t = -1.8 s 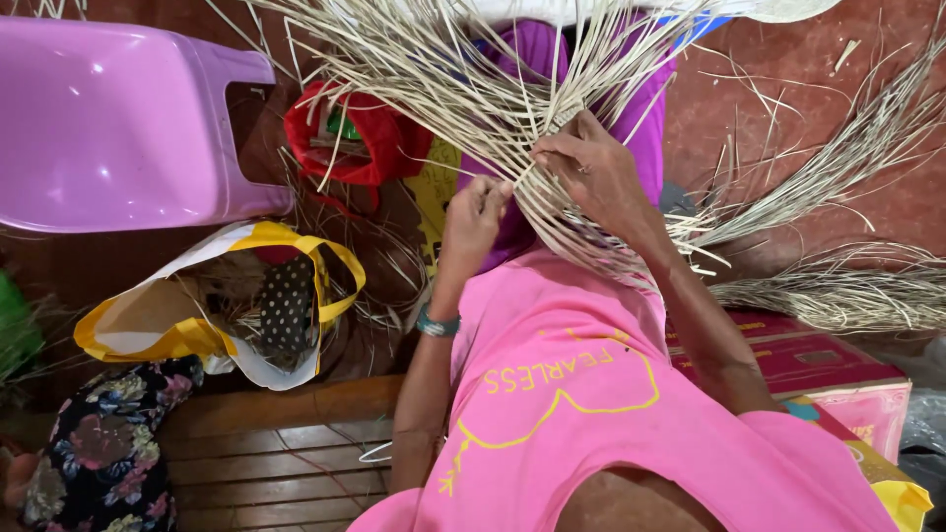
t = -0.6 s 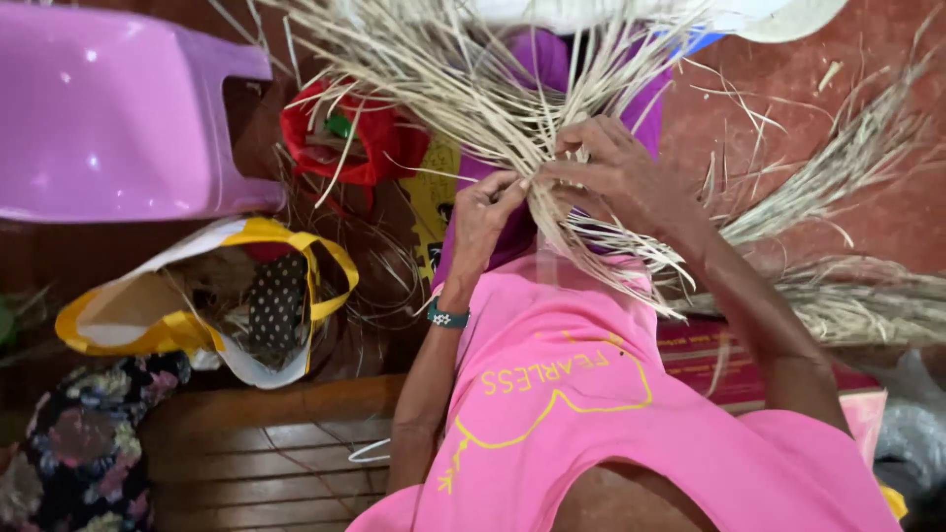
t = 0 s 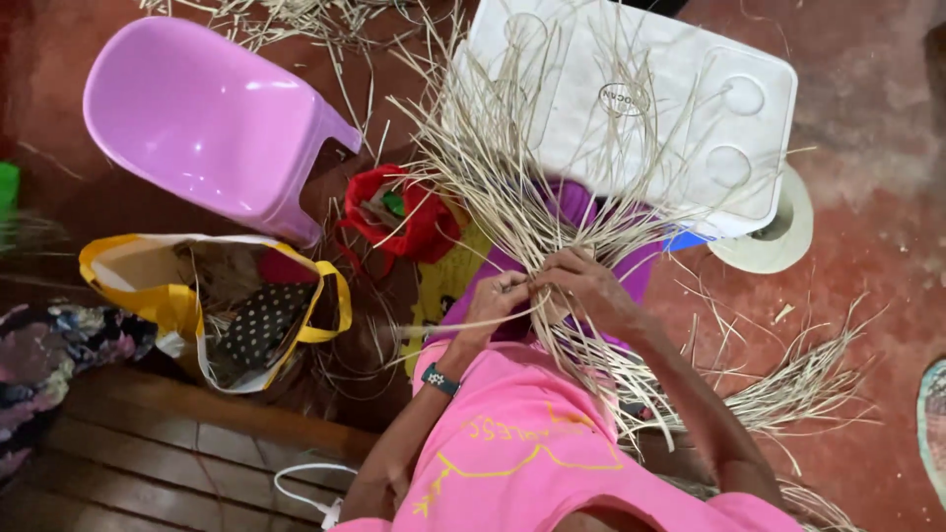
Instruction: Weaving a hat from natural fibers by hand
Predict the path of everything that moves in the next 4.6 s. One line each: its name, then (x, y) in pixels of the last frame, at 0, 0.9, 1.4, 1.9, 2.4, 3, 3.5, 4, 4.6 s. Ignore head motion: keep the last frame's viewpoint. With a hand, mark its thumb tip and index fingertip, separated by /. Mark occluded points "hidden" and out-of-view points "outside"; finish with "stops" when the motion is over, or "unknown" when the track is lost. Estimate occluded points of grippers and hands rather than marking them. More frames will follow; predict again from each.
partly woven straw hat with loose fibers: (550, 266) (531, 278) (531, 277) (516, 276) (523, 275) (525, 273) (537, 267) (539, 266) (542, 251)
left hand: (540, 288)/(537, 286) (518, 289)/(527, 289) (532, 289)/(540, 284) (518, 299)/(521, 298) (523, 306)/(527, 290) (514, 312)/(527, 282) (509, 310)/(511, 282) (512, 291)/(513, 279) (530, 304)/(531, 284)
right hand: (548, 295)/(538, 289) (540, 282)/(533, 272) (533, 289)/(527, 287) (520, 284)/(515, 273) (520, 288)/(518, 275) (519, 281)/(518, 276) (530, 290)/(527, 290) (528, 297)/(526, 300) (529, 272)/(530, 268)

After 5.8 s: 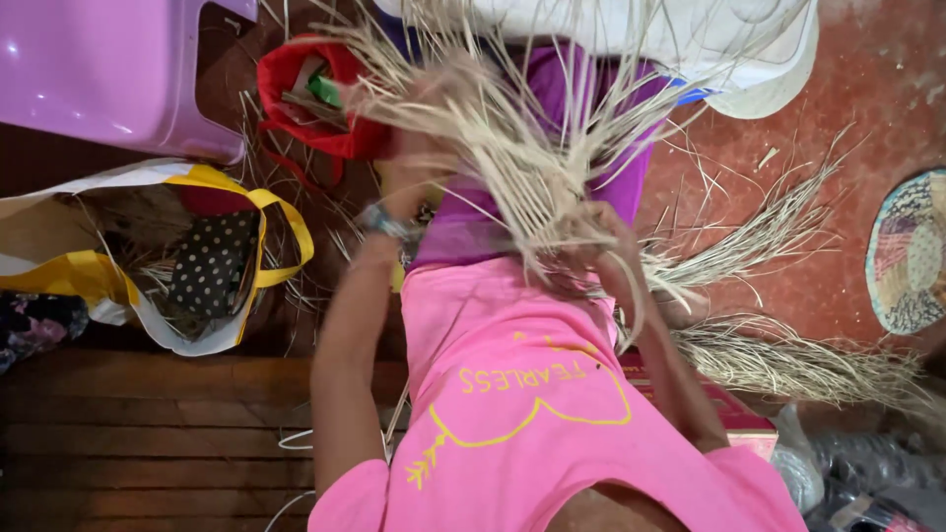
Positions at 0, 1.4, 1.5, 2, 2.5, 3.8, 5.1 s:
partly woven straw hat with loose fibers: (544, 177) (575, 146) (571, 147) (569, 110) (570, 123) (585, 149) (587, 157)
left hand: (443, 148)/(442, 132) (557, 183)/(550, 172) (549, 175)/(542, 166) (533, 161)/(527, 147) (543, 138)/(539, 137) (576, 142)/(563, 122) (566, 180)/(571, 182)
right hand: (566, 251)/(577, 215) (540, 213)/(546, 219) (538, 214)/(550, 215) (553, 160)/(540, 138) (490, 322)/(478, 305) (618, 177)/(619, 166) (590, 206)/(584, 178)

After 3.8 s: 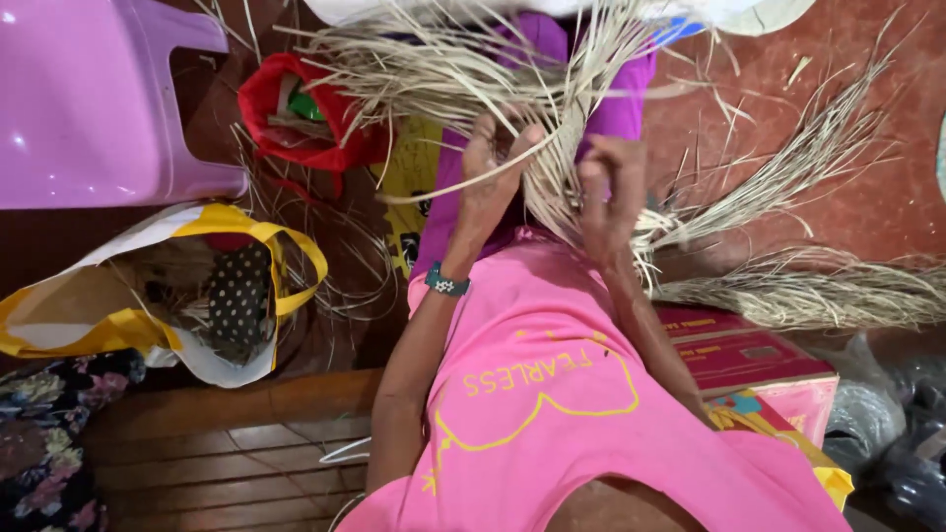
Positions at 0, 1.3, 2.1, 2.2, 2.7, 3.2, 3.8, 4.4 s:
left hand: (537, 131)/(522, 110) (533, 175)/(538, 177) (534, 191)/(539, 180) (533, 196)/(540, 180) (535, 189)/(540, 175) (536, 201)/(542, 196) (512, 185)/(526, 183) (513, 185)/(526, 179)
right hand: (592, 159)/(592, 146) (571, 192)/(556, 166) (543, 175)/(534, 166) (543, 177)/(532, 157) (547, 172)/(544, 164) (530, 193)/(526, 182) (533, 212)/(525, 200) (542, 205)/(531, 190)

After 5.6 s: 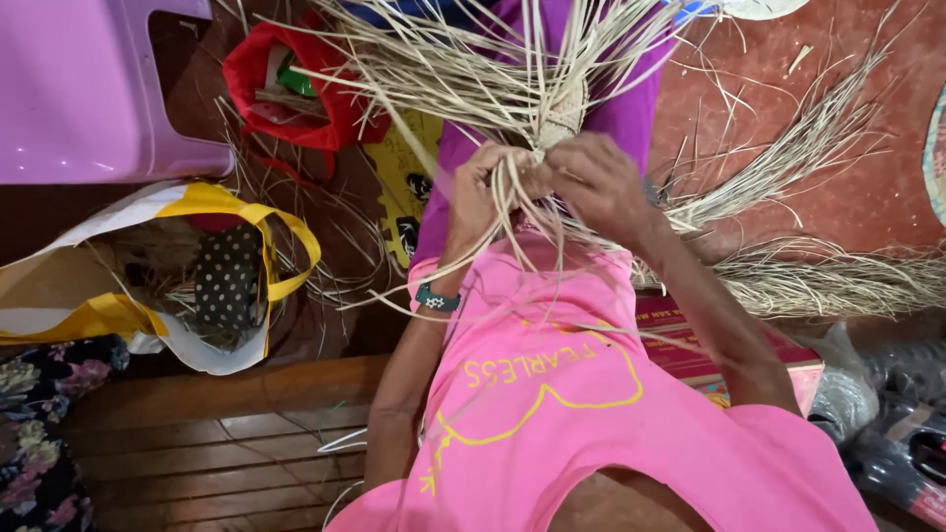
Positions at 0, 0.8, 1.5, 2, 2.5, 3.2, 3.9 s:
partly woven straw hat with loose fibers: (556, 118) (550, 117) (570, 115) (586, 145) (572, 132) (568, 118) (536, 124)
left hand: (528, 167)/(529, 161) (531, 161)/(532, 161) (551, 145)/(551, 143) outside outside (539, 147)/(536, 152) (501, 133)/(486, 115)
right hand: (545, 174)/(541, 169) (531, 139)/(537, 139) (530, 188)/(518, 171) (666, 192)/(653, 169) (714, 243)/(786, 198) (577, 172)/(568, 142) (519, 126)/(514, 115)

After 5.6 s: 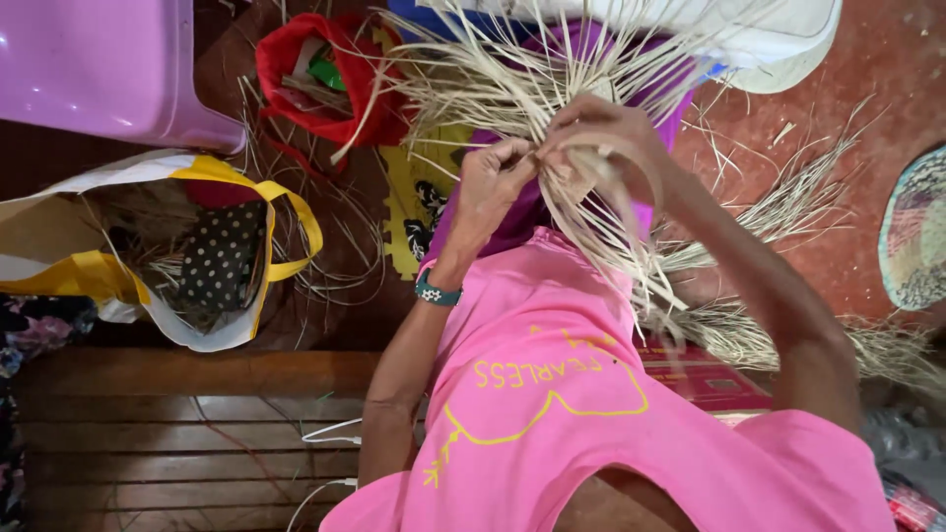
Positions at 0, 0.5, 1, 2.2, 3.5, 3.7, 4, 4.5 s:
partly woven straw hat with loose fibers: (568, 145) (563, 136) (562, 135) (561, 128) (579, 125) (570, 131) (564, 135) (561, 125)
left hand: (539, 158)/(539, 170) (533, 142)/(532, 147) (533, 146)/(532, 162) (522, 148)/(528, 152) (524, 152)/(535, 159) (528, 156)/(531, 148) (521, 140)/(530, 155) (525, 155)/(540, 158)
right hand: (555, 158)/(546, 143) (561, 169)/(541, 135) (536, 125)/(564, 120) (534, 145)/(551, 113) (536, 165)/(547, 160) (528, 133)/(523, 118) (536, 143)/(562, 132) (528, 145)/(539, 136)

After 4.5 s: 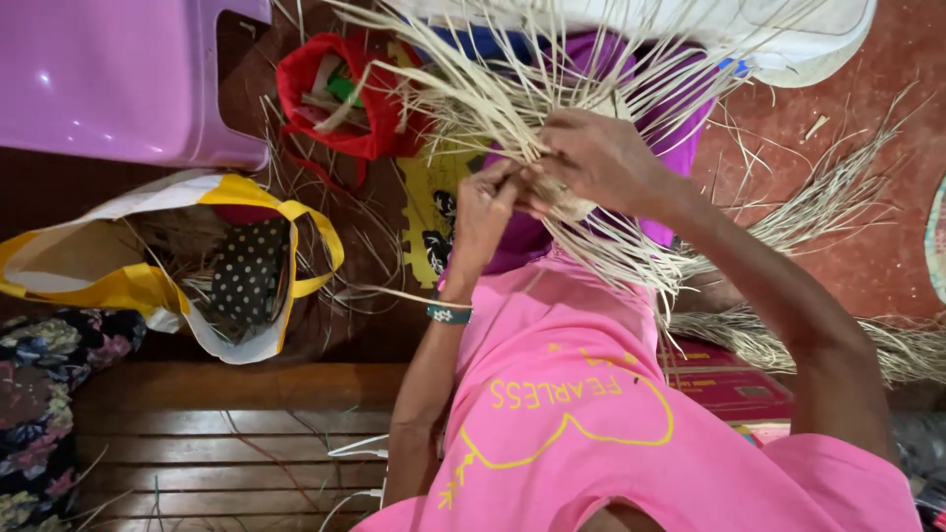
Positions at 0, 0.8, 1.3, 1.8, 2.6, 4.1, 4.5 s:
left hand: (537, 183)/(552, 185) (534, 170)/(546, 165) (538, 177)/(543, 186) (535, 173)/(539, 171) (538, 173)/(546, 174) (543, 157)/(527, 171) (534, 163)/(523, 151)
right hand: (541, 169)/(552, 160) (548, 146)/(550, 152) (540, 148)/(547, 150) (557, 186)/(558, 192) (547, 142)/(550, 140) (712, 166)/(676, 175) (550, 158)/(539, 145)

